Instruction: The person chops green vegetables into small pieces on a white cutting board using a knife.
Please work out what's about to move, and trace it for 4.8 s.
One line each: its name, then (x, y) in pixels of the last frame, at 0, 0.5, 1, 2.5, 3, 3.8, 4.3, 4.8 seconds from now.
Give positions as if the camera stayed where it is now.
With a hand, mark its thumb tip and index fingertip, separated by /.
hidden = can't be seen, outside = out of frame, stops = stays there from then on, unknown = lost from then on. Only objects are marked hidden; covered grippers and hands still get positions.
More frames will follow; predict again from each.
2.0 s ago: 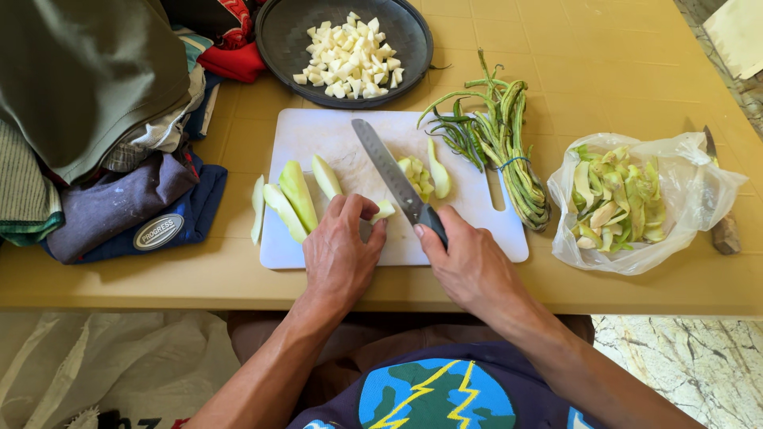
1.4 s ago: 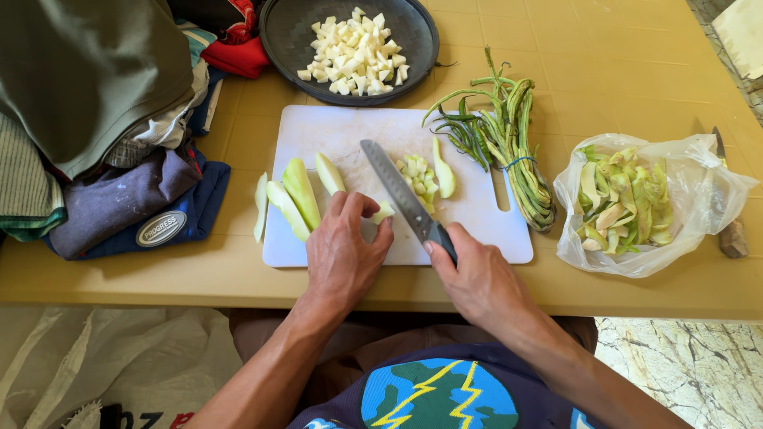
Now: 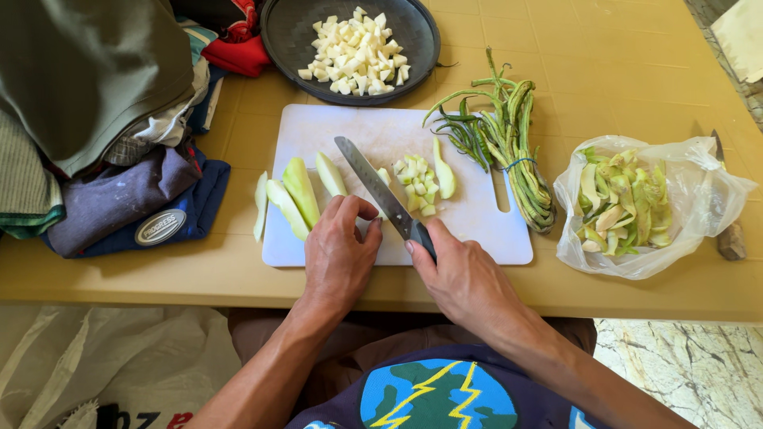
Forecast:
black-handled kitchen knife: (390, 204) (409, 199) (389, 213) (402, 197) (395, 198) (384, 194) (395, 186) (396, 201)
curved thin green vegetable strip: (444, 173) (444, 173) (444, 173) (363, 214) (361, 220) (360, 224) (368, 213) (370, 211)
left hand: (378, 221)/(368, 216) (383, 215)/(378, 209) (373, 185)/(367, 173) (357, 232)/(347, 217) (359, 233)/(350, 216) (363, 234)/(350, 220) (372, 222)/(363, 209) (371, 219)/(363, 209)
right hand: (411, 244)/(425, 241) (429, 241)/(445, 245) (404, 250)/(421, 253) (415, 238)/(432, 247) (410, 242)/(430, 239) (399, 236)/(419, 234) (409, 221)/(427, 225) (412, 243)/(429, 245)

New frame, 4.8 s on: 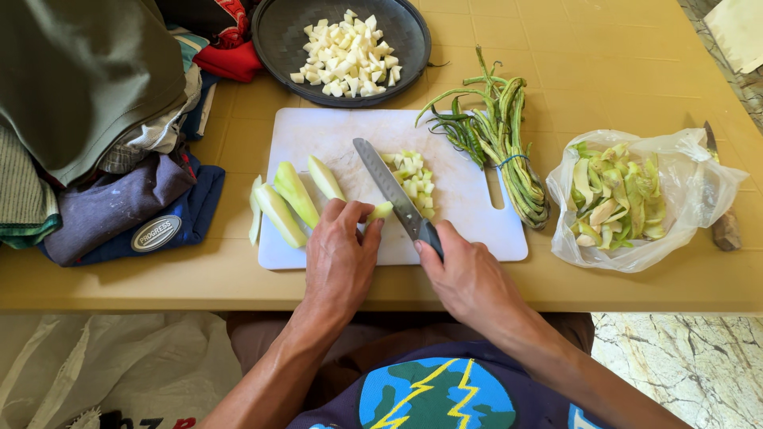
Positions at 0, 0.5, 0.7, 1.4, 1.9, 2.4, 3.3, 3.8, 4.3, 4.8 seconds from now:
black-handled kitchen knife: (402, 203) (390, 195) (396, 206) (389, 185) (398, 196) (400, 185) (398, 188) (402, 203) (391, 190) (398, 201)
right hand: (419, 244)/(436, 246) (406, 232)/(422, 230) (415, 245)/(429, 241) (406, 225)/(423, 226) (415, 233)/(428, 233) (417, 226)/(434, 228) (414, 228)/(435, 228) (422, 244)/(439, 243) (409, 230)/(430, 229) (417, 239)/(432, 235)

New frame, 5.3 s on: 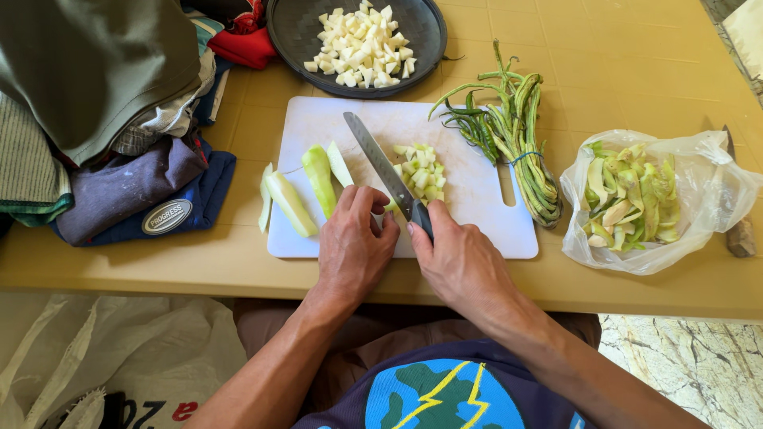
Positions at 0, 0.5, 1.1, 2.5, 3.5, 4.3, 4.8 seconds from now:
black-handled kitchen knife: (395, 185) (410, 197) (394, 186) (419, 201) (407, 203) (417, 217) (419, 217)
left hand: (390, 216)/(382, 206) (390, 214)/(383, 202) (390, 215)/(382, 205) (395, 214)/(387, 203) (390, 213)/(387, 205) (423, 211)/(414, 195) (409, 202)/(399, 190)
right hand: (412, 227)/(433, 223) (426, 236)/(440, 238) (413, 230)/(433, 225) (434, 237)/(449, 241) (424, 242)/(441, 240) (431, 250)/(445, 237) (436, 259)/(448, 242)

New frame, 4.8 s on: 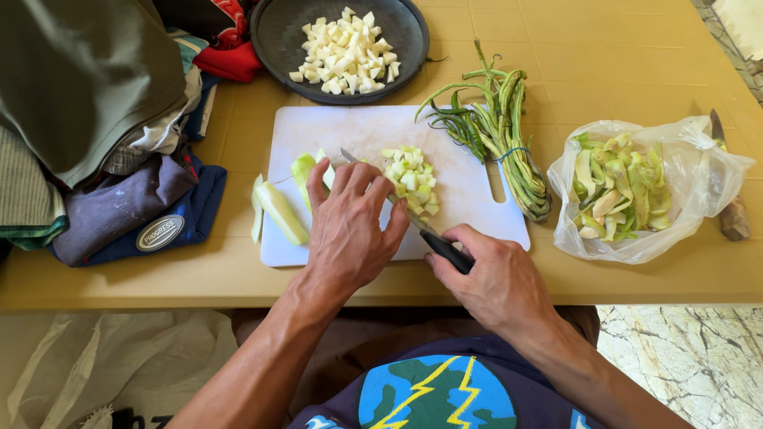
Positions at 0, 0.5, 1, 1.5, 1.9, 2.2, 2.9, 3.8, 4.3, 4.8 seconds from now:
black-handled kitchen knife: (412, 218) (416, 214) (416, 212) (415, 209) (448, 171) (455, 179) (450, 197) (414, 126) (380, 62) (375, 30)
pile of diced green vegetable: (411, 179) (411, 179) (411, 179) (411, 179) (411, 179) (410, 175) (415, 185) (385, 117) (356, 59) (348, 43)
left hand: (401, 204)/(391, 192) (390, 179)/(386, 150) (406, 178)/(403, 168) (424, 198)/(413, 190) (394, 159)/(385, 118) (402, 198)/(376, 144) (412, 215)/(391, 161) (386, 137)/(365, 99) (356, 76)/(337, 44) (340, 42)/(328, 11)
right hand: (432, 259)/(443, 241) (436, 261)/(449, 243) (437, 259)/(450, 229) (438, 248)/(450, 222) (472, 211)/(474, 219) (479, 210)/(484, 222) (475, 222)/(473, 242) (432, 145)/(433, 169) (390, 85)/(399, 103) (380, 60)/(384, 62)

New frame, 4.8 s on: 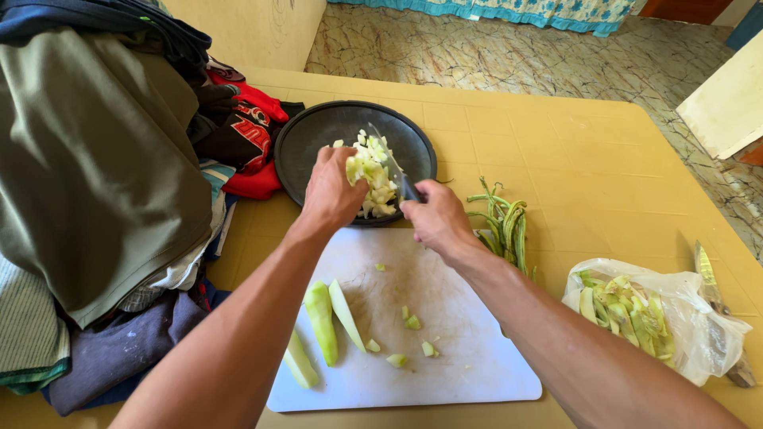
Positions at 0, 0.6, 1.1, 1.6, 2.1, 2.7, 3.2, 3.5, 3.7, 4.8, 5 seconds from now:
black-handled kitchen knife: (398, 175) (416, 181) (414, 187) (419, 197) (450, 278) (465, 355) (472, 377) (467, 390) (463, 400) (467, 398) (457, 381)
small bunch of green vegetable bits: (404, 337) (404, 337) (404, 337) (404, 337) (404, 337) (403, 327) (411, 331) (409, 338) (411, 343) (424, 333) (417, 316)
left hand: (362, 183)/(352, 152) (373, 208)/(382, 167) (377, 214)/(387, 170) (367, 194)/(373, 161) (372, 267)/(371, 248) (389, 334)/(386, 307) (399, 395)/(392, 327) (413, 388)/(395, 338) (416, 395)/(403, 342) (429, 381)/(419, 336) (420, 362)/(408, 320)
right hand: (403, 205)/(406, 203) (422, 210)/(423, 216) (419, 217)/(421, 223) (427, 231)/(428, 233) (472, 313)/(469, 321) (501, 395)/(495, 404) (509, 420)/(497, 422) outside outside outside (492, 421)/(482, 428)

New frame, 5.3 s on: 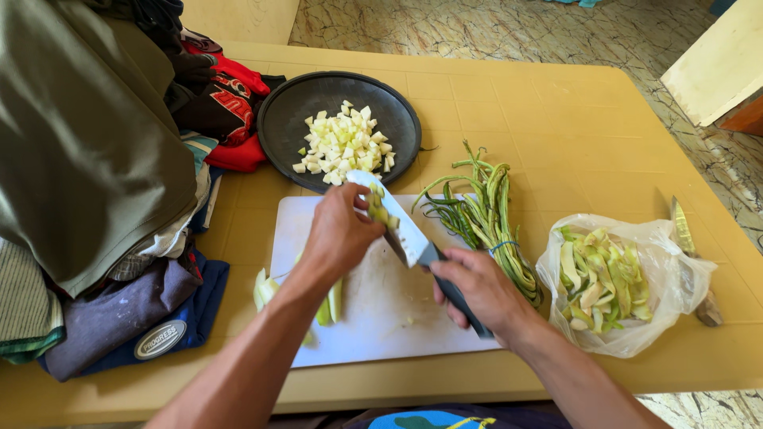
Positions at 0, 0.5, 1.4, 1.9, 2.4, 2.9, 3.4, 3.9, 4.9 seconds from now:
black-handled kitchen knife: (411, 241) (360, 152) (353, 149) (366, 149) (397, 227) (416, 290) (437, 293) (450, 323) (424, 311)
pale tapered vegetable wedge: (335, 296) (335, 296) (335, 296) (335, 296) (335, 296) (362, 282) (391, 286) (395, 288) (389, 276)
small bunch of green vegetable bits: (380, 209) (334, 128) (327, 126) hidden hidden hidden hidden hidden hidden
left hand: (380, 228)/(367, 197) (334, 142)/(318, 123) (326, 139)/(329, 116) (325, 161)/(327, 139) (335, 226)/(329, 210) (376, 305)/(369, 280) (408, 307)/(385, 285) (401, 319)/(384, 300) (397, 307)/(390, 300)
right hand: (436, 265)/(432, 278) (375, 172)/(377, 183) (369, 162)/(368, 173) (383, 167)/(379, 177) (414, 258)/(411, 261) (435, 330)/(433, 322) (456, 333)/(449, 328) (462, 372)/(463, 354) (439, 349)/(440, 346)

